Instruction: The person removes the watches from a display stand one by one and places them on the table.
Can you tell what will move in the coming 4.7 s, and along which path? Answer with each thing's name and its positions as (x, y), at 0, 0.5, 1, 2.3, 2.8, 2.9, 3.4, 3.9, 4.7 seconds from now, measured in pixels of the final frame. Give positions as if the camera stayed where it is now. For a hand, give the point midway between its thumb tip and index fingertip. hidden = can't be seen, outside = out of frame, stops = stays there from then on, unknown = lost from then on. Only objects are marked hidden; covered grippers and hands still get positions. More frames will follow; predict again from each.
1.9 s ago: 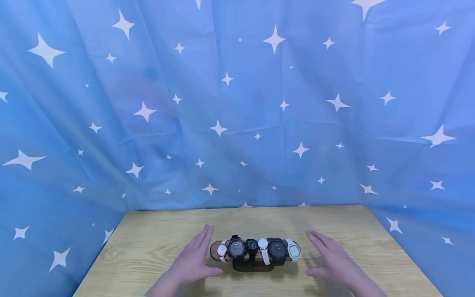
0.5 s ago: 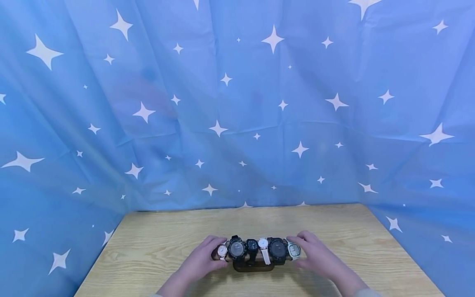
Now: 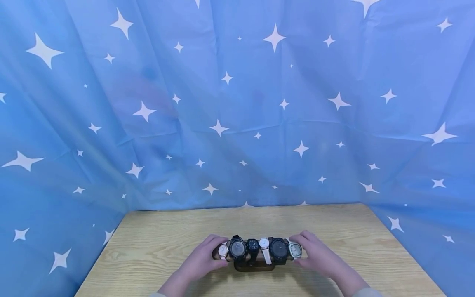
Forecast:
pale green square digital watch: (295, 250) (299, 251) (305, 255) (301, 283) (298, 288) stops
right hand: (297, 250) (301, 252) (309, 258) (313, 285) (313, 291) (313, 291) (312, 294) (313, 288) (304, 255)

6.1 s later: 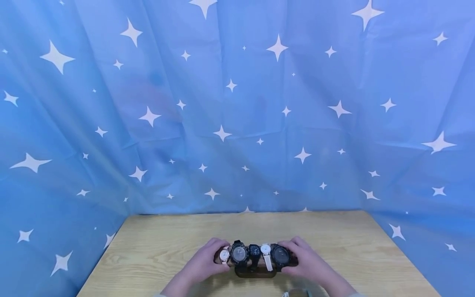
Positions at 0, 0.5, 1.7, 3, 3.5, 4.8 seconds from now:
large black sports watch: (281, 256) (286, 256) (294, 257) (309, 263) (313, 269) (289, 283)
right hand: (285, 257) (291, 258) (294, 257) (309, 265) (315, 270) (298, 282)

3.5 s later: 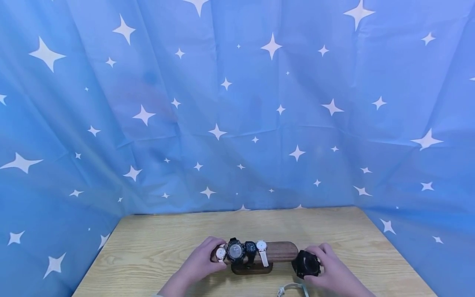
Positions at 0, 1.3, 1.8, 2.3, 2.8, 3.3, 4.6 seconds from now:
large black sports watch: (307, 264) (284, 279) (276, 282) (270, 285) (268, 287) stops
right hand: (309, 265) (293, 277) (286, 280) (280, 289) (279, 291) (276, 292) (273, 262)

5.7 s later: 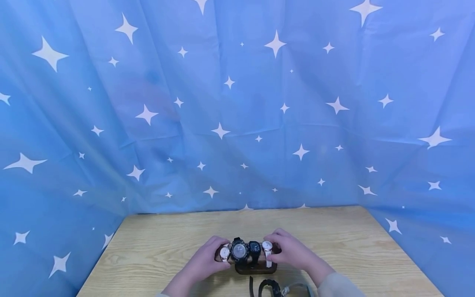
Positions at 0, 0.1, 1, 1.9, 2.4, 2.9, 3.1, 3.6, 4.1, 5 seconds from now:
white round watch with white strap: (267, 247) (267, 247) (269, 248) (282, 247) (289, 247) (293, 247) (295, 247) (298, 247) (298, 249) (302, 251)
right hand: (271, 249) (271, 250) (272, 251) (285, 250) (293, 250) (297, 250) (297, 250) (301, 249) (301, 250) (306, 252)

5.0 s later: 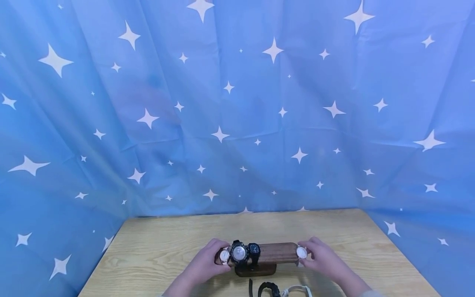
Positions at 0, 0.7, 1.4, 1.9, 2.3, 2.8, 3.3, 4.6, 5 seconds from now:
white round watch with white strap: (301, 253) (304, 255) (304, 264) (298, 265) (291, 265) (285, 268) (277, 271) (260, 286) (254, 290)
right hand: (305, 254) (309, 259) (308, 268) (301, 269) (294, 269) (287, 272) (279, 275) (264, 288) (261, 292)

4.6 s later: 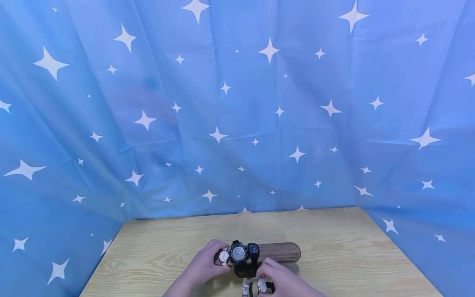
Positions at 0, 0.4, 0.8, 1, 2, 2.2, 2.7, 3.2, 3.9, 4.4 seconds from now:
white round watch with white strap: (260, 285) (253, 290) (247, 291) (245, 292) hidden hidden (242, 296) stops
right hand: (264, 288) (261, 292) (255, 295) (254, 295) outside outside (258, 292) (263, 281) (271, 262) (276, 254)

